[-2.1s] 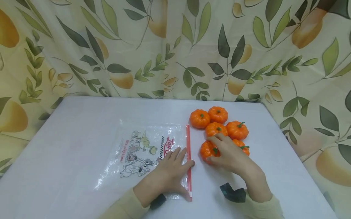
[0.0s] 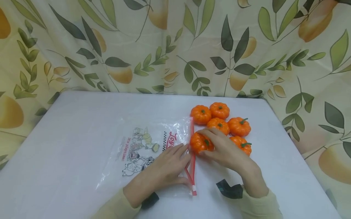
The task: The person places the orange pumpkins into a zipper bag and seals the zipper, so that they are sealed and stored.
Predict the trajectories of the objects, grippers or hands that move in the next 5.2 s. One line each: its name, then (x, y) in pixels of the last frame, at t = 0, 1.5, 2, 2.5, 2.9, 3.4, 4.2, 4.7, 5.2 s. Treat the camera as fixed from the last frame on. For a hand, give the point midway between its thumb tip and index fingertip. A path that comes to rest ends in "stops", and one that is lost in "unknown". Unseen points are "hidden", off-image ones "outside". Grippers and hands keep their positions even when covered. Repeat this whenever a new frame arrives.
small orange pumpkin: (201, 144) (185, 137) (182, 135) (180, 133) (176, 134) (173, 132) stops
left hand: (197, 171) (192, 169) (195, 174) (192, 177) (195, 173) (197, 168) stops
right hand: (205, 144) (195, 136) (197, 138) (195, 138) (193, 139) (194, 139) (222, 127) (220, 131) (220, 129)

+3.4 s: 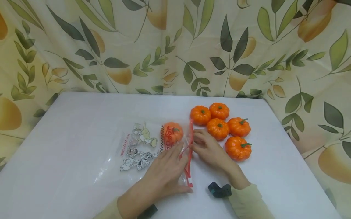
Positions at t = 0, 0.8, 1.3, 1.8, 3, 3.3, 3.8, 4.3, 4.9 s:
small orange pumpkin: (173, 133) (173, 132) (173, 132) (173, 132) (173, 132) (173, 132) (163, 131) stops
small orange pumpkin: (217, 129) (217, 128) (216, 130) (215, 130) (196, 138) (195, 138) (187, 137) (187, 136) (185, 135)
right hand: (194, 140) (222, 127) (219, 131) (219, 130) (200, 137) (203, 138) (199, 137) (198, 135) (198, 134)

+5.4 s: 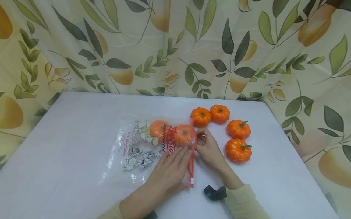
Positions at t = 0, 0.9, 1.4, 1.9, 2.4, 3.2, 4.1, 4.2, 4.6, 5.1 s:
small orange pumpkin: (160, 131) (152, 129) stops
small orange pumpkin: (184, 135) (174, 132) stops
small orange pumpkin: (238, 150) (238, 150) (238, 151) (238, 152) (236, 150) (231, 148) (213, 141) (209, 140) (200, 139) (197, 139)
right hand: (198, 138) (194, 141) (219, 137) (230, 143) (237, 149) (234, 146) (218, 139) (214, 139) (205, 138) (205, 141)

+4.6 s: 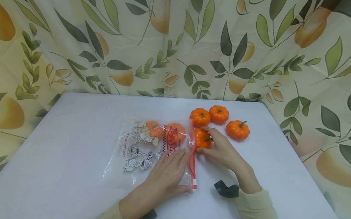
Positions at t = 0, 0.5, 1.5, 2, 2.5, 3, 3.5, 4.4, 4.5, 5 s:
small orange pumpkin: (153, 130) (153, 130) (142, 131) (137, 130) (130, 132) stops
small orange pumpkin: (175, 133) (175, 133) (164, 133) (160, 132) (154, 130) stops
small orange pumpkin: (200, 139) (196, 139) (186, 137) (184, 135) (177, 131) stops
right hand: (205, 139) (205, 141) (200, 138) (198, 139) (195, 141) (193, 144) (214, 130) (243, 125) (241, 126) (239, 128)

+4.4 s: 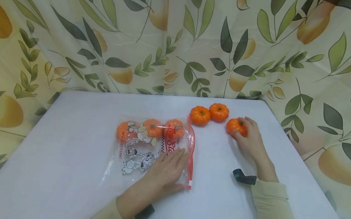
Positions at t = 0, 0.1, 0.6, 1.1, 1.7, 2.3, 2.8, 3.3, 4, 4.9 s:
small orange pumpkin: (237, 128) (237, 128) (234, 131) (232, 132) (227, 134) (211, 138) (200, 145) (196, 150) (190, 154) (183, 156)
right hand: (243, 124) (242, 124) (240, 126) (237, 130) (232, 132) (217, 137) (206, 143) (203, 147) (199, 150) (195, 151)

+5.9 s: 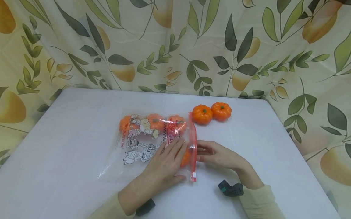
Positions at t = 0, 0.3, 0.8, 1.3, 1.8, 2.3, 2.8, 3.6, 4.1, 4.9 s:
small orange pumpkin: (180, 156) (176, 159) (174, 160) stops
small orange pumpkin: (202, 114) (202, 114) (202, 114) (202, 114) (202, 114) (202, 115) (203, 115) (204, 116) (207, 118) (210, 137)
left hand: (193, 160) (193, 160) (192, 160) (186, 160) stops
right hand: (198, 151) (197, 156) (197, 155) (208, 140) (213, 119) (210, 111) (205, 111) (207, 113) (211, 115) (213, 135)

